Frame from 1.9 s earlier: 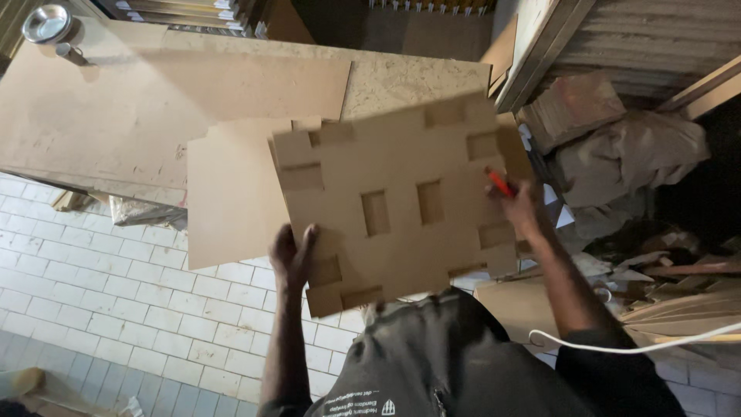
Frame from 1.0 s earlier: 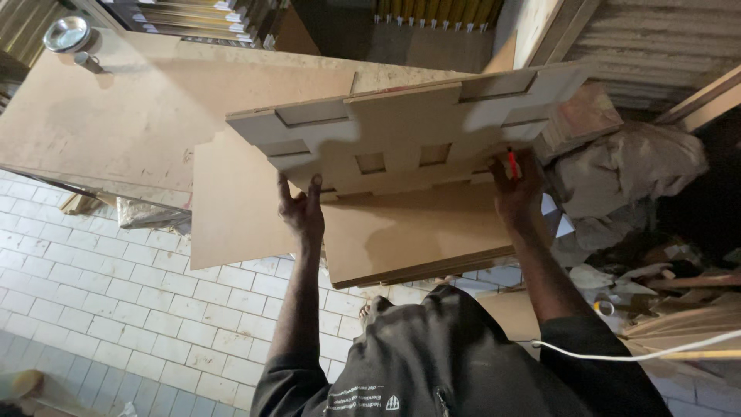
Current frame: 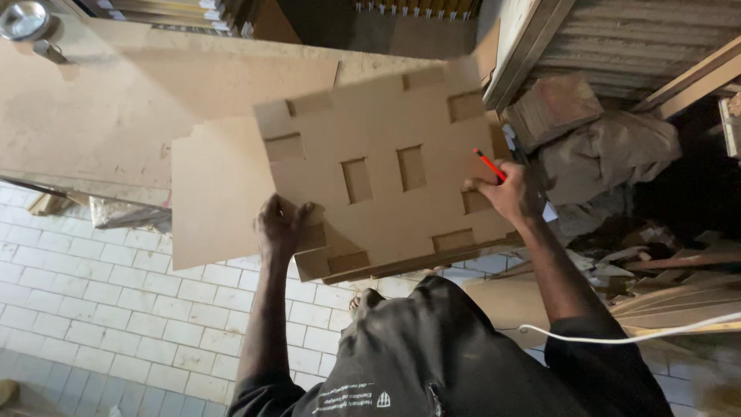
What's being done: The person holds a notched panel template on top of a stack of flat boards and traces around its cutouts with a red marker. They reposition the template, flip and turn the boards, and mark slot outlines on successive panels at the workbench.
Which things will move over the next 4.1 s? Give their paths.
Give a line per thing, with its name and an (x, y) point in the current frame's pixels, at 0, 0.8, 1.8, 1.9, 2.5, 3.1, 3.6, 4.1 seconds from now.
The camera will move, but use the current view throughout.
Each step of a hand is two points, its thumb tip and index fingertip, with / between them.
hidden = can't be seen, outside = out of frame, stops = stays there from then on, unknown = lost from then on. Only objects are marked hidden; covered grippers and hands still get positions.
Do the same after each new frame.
notched panel template with rectangular cutouts: (382, 174) (388, 195) (397, 188) stops
red pencil: (492, 167) (484, 170) (434, 229) (429, 232) (419, 237) (382, 241) (361, 258) (341, 269)
small red pencil sharpener: hidden hidden (368, 242) (369, 239) (376, 245) (360, 244) (333, 267) (322, 278)
left hand: (310, 205)/(289, 201) (315, 220)/(284, 211) (370, 246)/(372, 234) (369, 248)/(372, 231) (374, 250)/(383, 236) (364, 247)/(365, 237) (341, 268)/(341, 259) (327, 280)/(324, 269)
right hand: (467, 184)/(489, 176) (472, 180)/(491, 179) (434, 228)/(422, 228) (432, 229)/(415, 232) (418, 239)/(412, 235) (395, 241)/(387, 237) (372, 258)/(370, 254) (353, 268)/(345, 263)

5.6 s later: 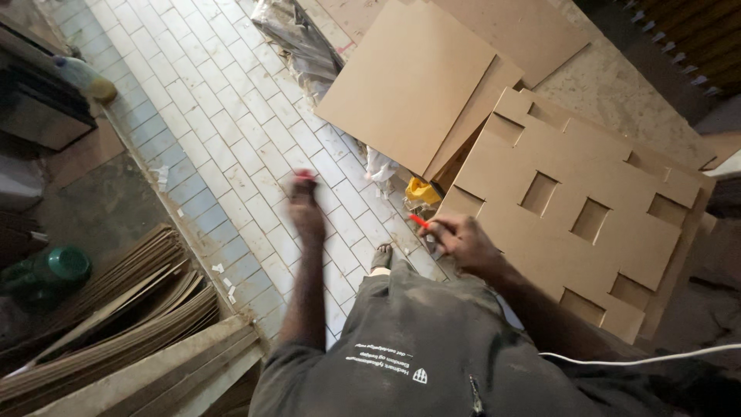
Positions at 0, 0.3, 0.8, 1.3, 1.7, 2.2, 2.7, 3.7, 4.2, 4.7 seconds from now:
red pencil: (423, 224) (440, 207) (560, 215) (599, 212) (566, 134) (545, 109) (581, 107) (528, 122) (532, 110) (469, 195)
small red pencil sharpener: (304, 176) (279, 189) hidden hidden hidden hidden hidden hidden hidden hidden
left hand: (309, 181)/(318, 175) (273, 174)/(276, 173) (461, 159)/(446, 171) (482, 157)/(479, 172) (476, 157)/(475, 172) (473, 161)/(472, 176) (473, 160)/(471, 175) (476, 158)/(474, 173) (478, 155)/(477, 172) (476, 157)/(464, 184)
right hand: (430, 226)/(422, 238) (446, 211)/(438, 212) (523, 236)/(554, 194) (595, 201)/(578, 198) (560, 117)/(550, 118) (535, 88)/(533, 89) (571, 88)/(563, 102) (515, 116)/(509, 120) (517, 105)/(521, 113) (459, 195)/(460, 191)

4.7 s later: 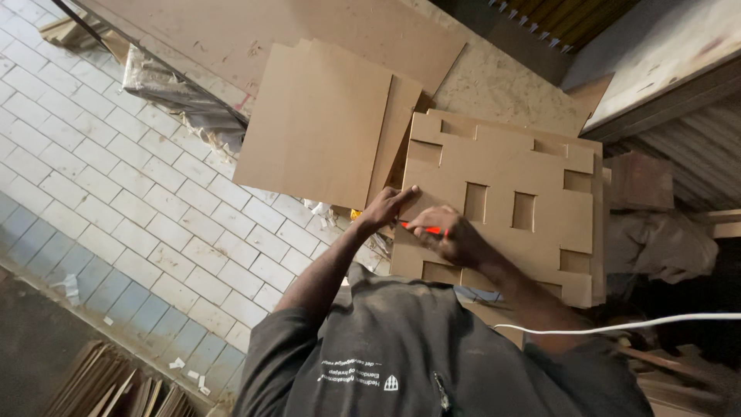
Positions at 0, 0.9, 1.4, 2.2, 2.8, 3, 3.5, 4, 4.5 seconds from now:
notched panel template with rectangular cutouts: (499, 207) (490, 208) (488, 212) (495, 218) (500, 225) (501, 224) (501, 224) (502, 228) (513, 229)
red pencil: (425, 228) (431, 216) (432, 282) (454, 301) (485, 209) (504, 209) (488, 204) (515, 228) (557, 223)
left hand: (416, 186)/(413, 212) (409, 188)/(407, 213) (404, 191)/(400, 217) (409, 204)/(389, 170) (429, 223)/(437, 213) (429, 223)/(439, 211) (426, 229)/(437, 210) (451, 227)/(439, 214) (486, 244)/(491, 228)
right hand: (416, 232)/(415, 226) (422, 226)/(428, 226) (420, 286)/(422, 280) (447, 301)/(461, 308) (480, 202)/(476, 200) (492, 202)/(492, 204) (481, 200)/(476, 199) (510, 222)/(501, 225) (545, 214)/(541, 215)

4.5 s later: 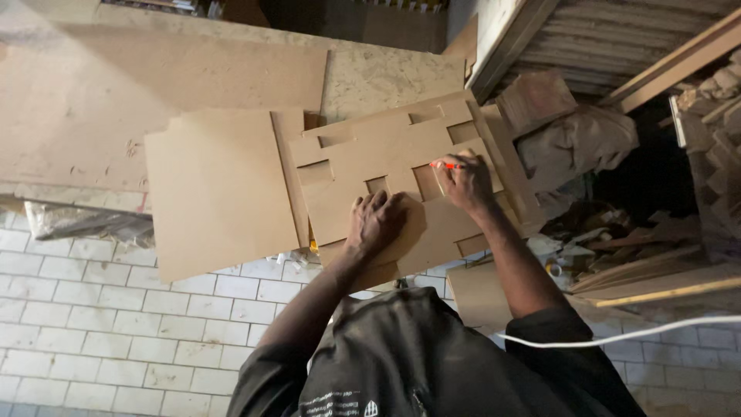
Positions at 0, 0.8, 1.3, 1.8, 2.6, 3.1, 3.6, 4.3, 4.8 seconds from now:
red pencil: (448, 166) (444, 188) (450, 121) (442, 104) (476, 121) (478, 130) (503, 192) (498, 208) (475, 250)
right hand: (434, 163)/(433, 165) (436, 186)/(436, 195) (436, 116)/(429, 118) (427, 95)/(425, 108) (470, 112)/(464, 118) (465, 126)/(465, 134) (496, 187)/(491, 194) (493, 206)/(491, 213) (468, 250)/(465, 246)

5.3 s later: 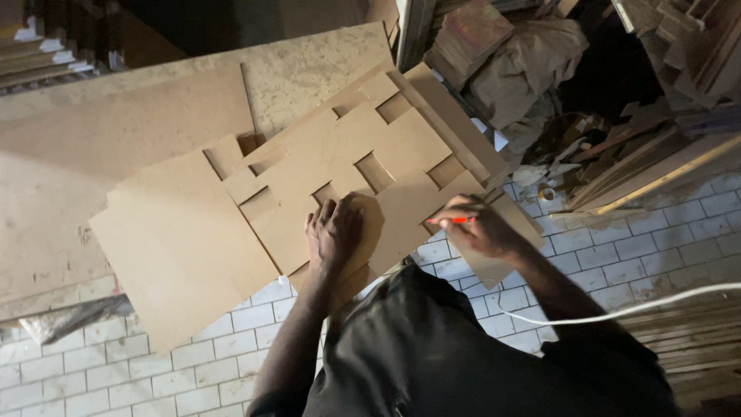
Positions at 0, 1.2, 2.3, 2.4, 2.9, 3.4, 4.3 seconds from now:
notched panel template with rectangular cutouts: (351, 188) (360, 183) (371, 167) (371, 167) (366, 171) (357, 192) (361, 162)
red pencil: (453, 220) (412, 211) (424, 195) (437, 177) (445, 128) (449, 149) (491, 154)
left hand: (360, 213)/(352, 194) (271, 241)/(289, 251) (198, 302)/(215, 304) (219, 296)/(235, 308) (275, 240)/(274, 239) (278, 235)/(271, 234) (248, 234)/(225, 230)
right hand: (445, 223)/(441, 222) (422, 244)/(390, 197) (422, 229)/(405, 183) (419, 201)/(417, 168) (421, 153)/(429, 124) (427, 175)/(452, 160) (460, 147)/(473, 129)

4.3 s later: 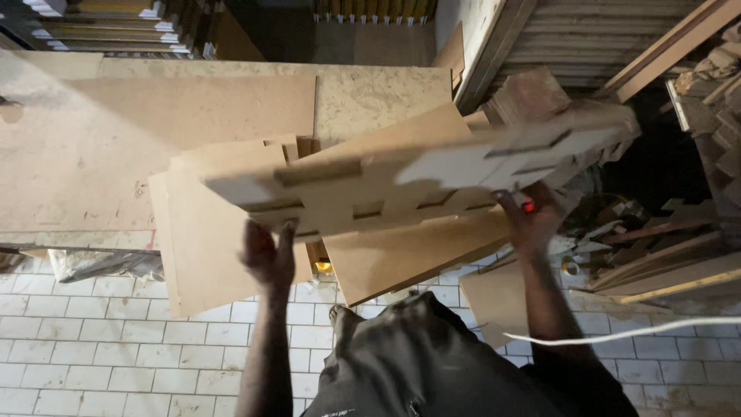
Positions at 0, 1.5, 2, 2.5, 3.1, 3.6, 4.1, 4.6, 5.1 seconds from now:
notched panel template with rectangular cutouts: (405, 185) (397, 172) (390, 207) (399, 226) (401, 216) stops
red pencil: (528, 207) (495, 203) (488, 190) (439, 167) (320, 171) (320, 167) (325, 150) (328, 180) (323, 189)
left hand: (290, 222)/(271, 213) (308, 214)/(272, 198) (328, 240)/(301, 245) (335, 254)/(323, 254) (331, 239)/(334, 239) stops
right hand: (499, 195)/(515, 181) (467, 190)/(494, 186) (458, 203)/(481, 199) (422, 167)/(427, 176) (302, 172)/(300, 166) (300, 163)/(306, 169) (306, 155)/(311, 156) (313, 190)/(314, 189) (307, 199)/(314, 197)

